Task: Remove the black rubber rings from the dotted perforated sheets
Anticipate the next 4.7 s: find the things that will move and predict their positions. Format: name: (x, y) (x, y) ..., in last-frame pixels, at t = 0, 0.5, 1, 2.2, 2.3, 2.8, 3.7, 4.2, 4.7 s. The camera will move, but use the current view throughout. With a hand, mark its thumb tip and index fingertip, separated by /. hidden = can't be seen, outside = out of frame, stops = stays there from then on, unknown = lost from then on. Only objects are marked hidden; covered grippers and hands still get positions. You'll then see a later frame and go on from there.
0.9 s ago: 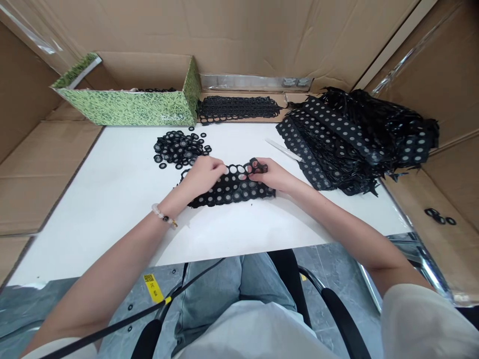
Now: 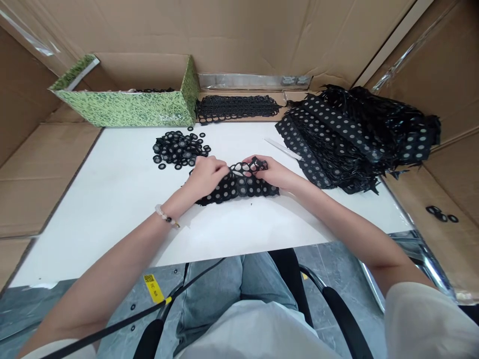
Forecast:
black dotted perforated rubber sheet: (236, 184) (237, 185) (239, 185) (249, 185) stops
left hand: (224, 168)/(216, 178) (234, 172)/(216, 178) (230, 174)/(222, 183) (246, 183)/(230, 188) (243, 178)/(231, 187) (232, 177)/(226, 186) (235, 173)/(221, 180) (215, 165)/(211, 173) (230, 166)/(213, 178)
right hand: (257, 177)/(243, 167) (246, 179)/(241, 164) (247, 177)/(239, 163) (243, 178)/(242, 176) (242, 178)/(241, 176) (244, 177)/(244, 177) (257, 178)/(241, 158) (259, 175)/(242, 164) (247, 178)/(240, 158)

